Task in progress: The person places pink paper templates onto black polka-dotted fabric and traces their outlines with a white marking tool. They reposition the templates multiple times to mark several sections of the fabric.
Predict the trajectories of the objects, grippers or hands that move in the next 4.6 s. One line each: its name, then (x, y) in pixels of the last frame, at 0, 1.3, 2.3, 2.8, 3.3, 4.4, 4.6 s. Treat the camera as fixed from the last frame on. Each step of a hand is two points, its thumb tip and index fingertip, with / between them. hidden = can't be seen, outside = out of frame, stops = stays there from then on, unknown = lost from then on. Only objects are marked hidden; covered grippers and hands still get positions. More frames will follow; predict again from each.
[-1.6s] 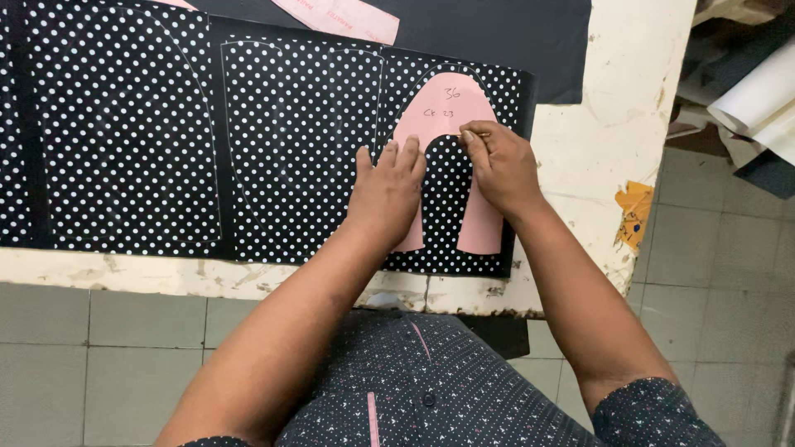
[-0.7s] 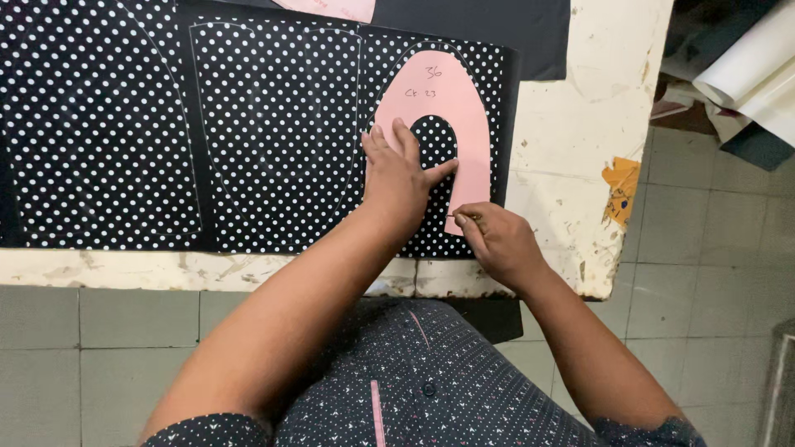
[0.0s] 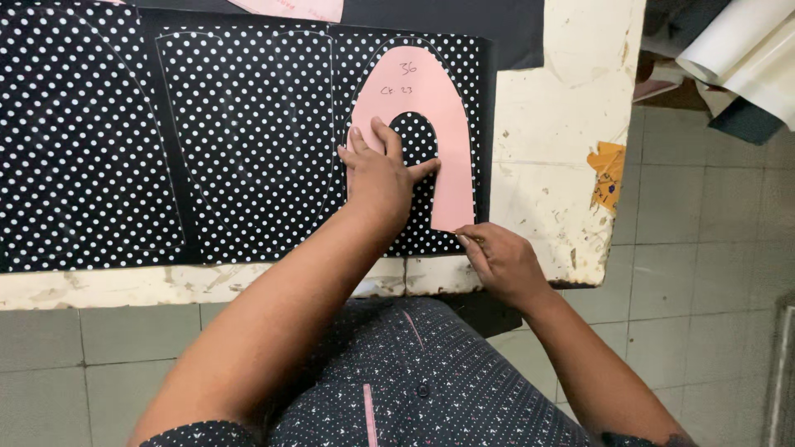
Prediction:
pink U-shaped paper template marked 36: (409, 98) (409, 101) (433, 82) (424, 94) (424, 90) (413, 96) (413, 95)
thin marking pen: (457, 233) (472, 115) (369, 104) (361, 152) (364, 230) (403, 226) (386, 235)
left hand: (397, 194)/(437, 160) (400, 190)/(438, 163) (397, 194)/(385, 184) (422, 211)/(410, 184) (428, 225)/(433, 196) (368, 209)/(382, 189) (373, 209)/(382, 189)
right hand: (462, 239)/(462, 233) (477, 111)/(476, 111) (371, 104)/(373, 100) (362, 157)/(365, 154) (369, 234)/(369, 228) (422, 225)/(413, 224) (403, 242)/(394, 236)

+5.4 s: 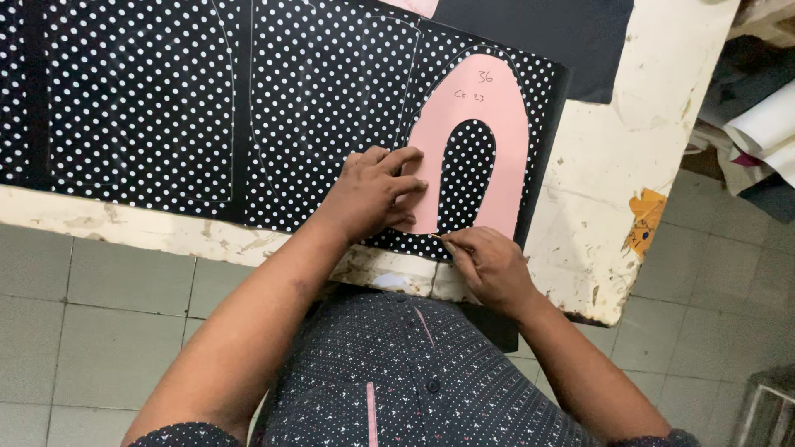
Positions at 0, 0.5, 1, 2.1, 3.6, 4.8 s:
pink U-shaped paper template marked 36: (475, 104) (473, 105) (473, 103) (174, 64) (346, 190) (341, 181)
thin marking pen: (442, 238) (451, 240) (512, 212) (470, 231) (409, 197) (411, 185)
left hand: (411, 227)/(423, 188) (411, 227)/(421, 188) (409, 221)/(420, 185) (153, 164)/(166, 166) (298, 185)/(280, 103) (298, 168)/(283, 102)
right hand: (450, 248)/(446, 240) (454, 243)/(453, 238) (517, 214)/(511, 212) (457, 235)/(462, 219) (391, 194)/(402, 192) (388, 183)/(413, 154)

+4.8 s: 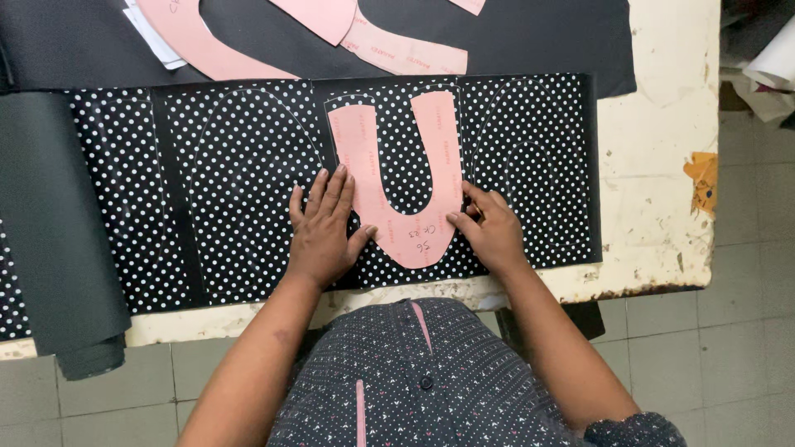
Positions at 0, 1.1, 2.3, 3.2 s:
right hand: (451, 217)/(465, 184) (451, 219)/(464, 182) (452, 221)/(448, 165) (460, 225)/(465, 167)

